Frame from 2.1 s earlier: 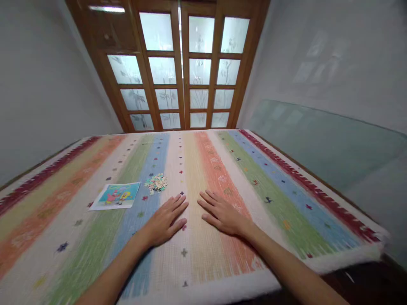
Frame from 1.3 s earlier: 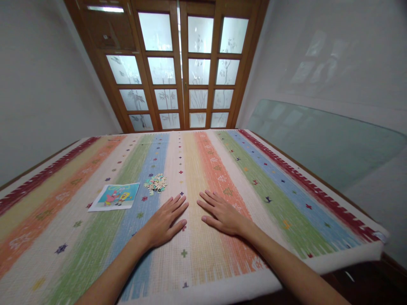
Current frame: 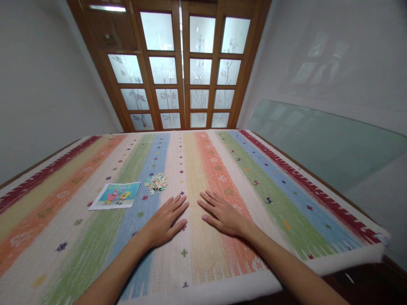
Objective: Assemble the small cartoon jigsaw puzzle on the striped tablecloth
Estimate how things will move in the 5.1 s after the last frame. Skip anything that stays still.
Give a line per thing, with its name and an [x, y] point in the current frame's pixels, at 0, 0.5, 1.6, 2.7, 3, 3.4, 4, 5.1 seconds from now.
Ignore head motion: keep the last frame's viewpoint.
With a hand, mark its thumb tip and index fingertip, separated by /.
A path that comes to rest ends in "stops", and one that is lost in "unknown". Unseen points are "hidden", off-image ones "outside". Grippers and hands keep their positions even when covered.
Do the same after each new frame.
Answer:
pile of small jigsaw pieces: [157, 182] [157, 182] [157, 182] [157, 182] [157, 182] [157, 182] [160, 183] [199, 221]
left hand: [185, 221]/[190, 204] [185, 222]/[191, 203] [185, 221]/[191, 203] [185, 222]/[191, 203] [183, 217]/[188, 202] [165, 187]/[162, 174] [167, 183]/[163, 173] [206, 230]/[210, 207]

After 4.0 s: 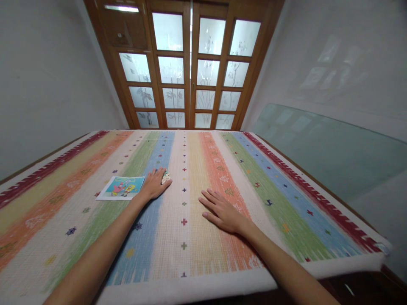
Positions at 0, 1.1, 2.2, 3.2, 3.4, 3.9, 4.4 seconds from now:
pile of small jigsaw pieces: [164, 179] [200, 217] [195, 217] stops
left hand: [170, 180]/[166, 170] [206, 227]/[210, 205] [188, 204]/[190, 194] [173, 229]/[174, 222] [175, 225]/[176, 222] [179, 216]/[183, 223] [185, 222]/[180, 223]
right hand: [203, 216]/[198, 201] [211, 203]/[202, 197] [203, 218]/[197, 201] [202, 228]/[194, 208] [202, 227]/[195, 210] [204, 221]/[194, 209] [202, 226]/[192, 217]

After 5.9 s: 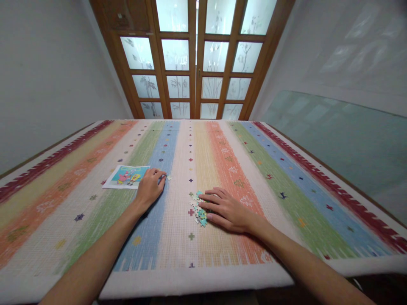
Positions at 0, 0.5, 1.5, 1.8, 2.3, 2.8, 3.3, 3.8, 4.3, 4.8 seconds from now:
turquoise jigsaw piece: hidden hidden hidden [188, 190] [183, 187] [172, 175] [169, 172] stops
yellowish jigsaw piece: hidden hidden hidden hidden hidden hidden hidden hidden [191, 196] [184, 190]
left hand: [163, 178]/[166, 177] [168, 178]/[168, 179] [191, 204]/[192, 208] [186, 191]/[187, 192] [182, 199]/[182, 201] [173, 186]/[175, 182] [169, 181]/[171, 177] [181, 189]/[184, 184] [190, 198]/[189, 197] [184, 190]/[183, 193]
right hand: [207, 217]/[198, 208] [207, 217]/[198, 208] [209, 211]/[206, 209] stops

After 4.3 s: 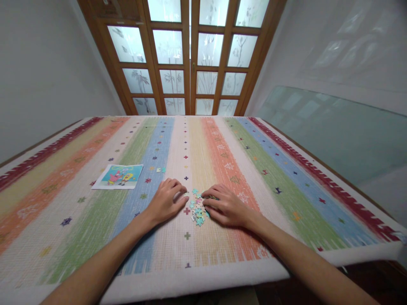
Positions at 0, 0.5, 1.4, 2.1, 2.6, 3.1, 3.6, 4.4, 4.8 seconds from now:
yellowish jigsaw piece: [186, 195] [179, 189] hidden hidden [169, 169] stops
left hand: [186, 197]/[185, 196] [180, 189]/[179, 191] [178, 185]/[176, 179] [178, 184]/[177, 176] [191, 199]/[194, 190] [181, 188]/[180, 175] [184, 193]/[188, 186] [190, 200]/[198, 187] [192, 201]/[200, 191]
right hand: [207, 208]/[202, 208] [206, 208]/[203, 208] [206, 209]/[203, 208] [206, 208]/[203, 208] [206, 208]/[202, 208] [206, 208]/[203, 209] [206, 208]/[203, 208] [213, 207]/[207, 208] [202, 212]/[196, 203]

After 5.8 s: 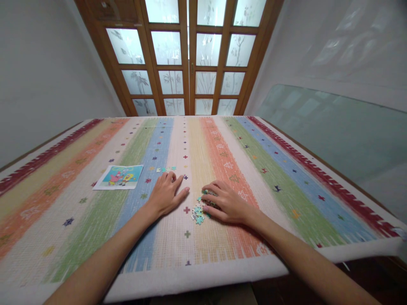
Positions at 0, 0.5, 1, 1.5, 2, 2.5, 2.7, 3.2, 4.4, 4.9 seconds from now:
pale multicoloured jigsaw piece: [184, 176] [182, 172] [181, 170] [179, 168] stops
left hand: [188, 188]/[186, 178] [186, 184]/[182, 176] [185, 183]/[182, 174] [183, 180]/[180, 172] [186, 187]/[186, 185] [190, 199]/[191, 202] [194, 196]/[198, 193] [164, 181]/[166, 182] [196, 207]/[198, 203] [199, 207]/[201, 200]
right hand: [203, 209]/[202, 204] [203, 208]/[202, 204] [203, 209]/[202, 204] [203, 209]/[202, 204] [203, 209]/[201, 202] [202, 207]/[198, 194] [203, 206]/[198, 193] [205, 202]/[200, 193] [218, 197]/[209, 196] [206, 202]/[199, 194]

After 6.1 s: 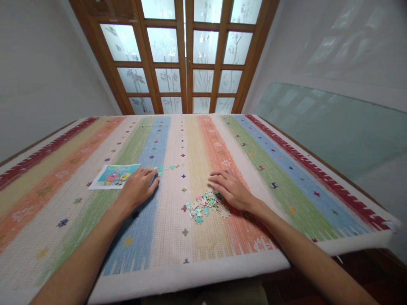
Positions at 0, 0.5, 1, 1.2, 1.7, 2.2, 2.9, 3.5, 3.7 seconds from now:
teal jigsaw piece: hidden hidden hidden hidden hidden hidden [192, 201] [182, 188] [182, 184]
left hand: [157, 179]/[159, 175] [166, 182]/[169, 176] [196, 207]/[195, 210] [194, 203]/[196, 206] [197, 206]/[203, 202] [199, 209]/[204, 202] [190, 202]/[190, 203] [180, 189]/[181, 191] [186, 194]/[184, 193]
right hand: [215, 185]/[208, 184] [212, 199]/[210, 197] [214, 188]/[214, 192] [215, 185]/[214, 187] [205, 206]/[203, 205] [207, 196]/[203, 196] [204, 207]/[204, 207] [206, 194]/[207, 198] [207, 188]/[205, 191]

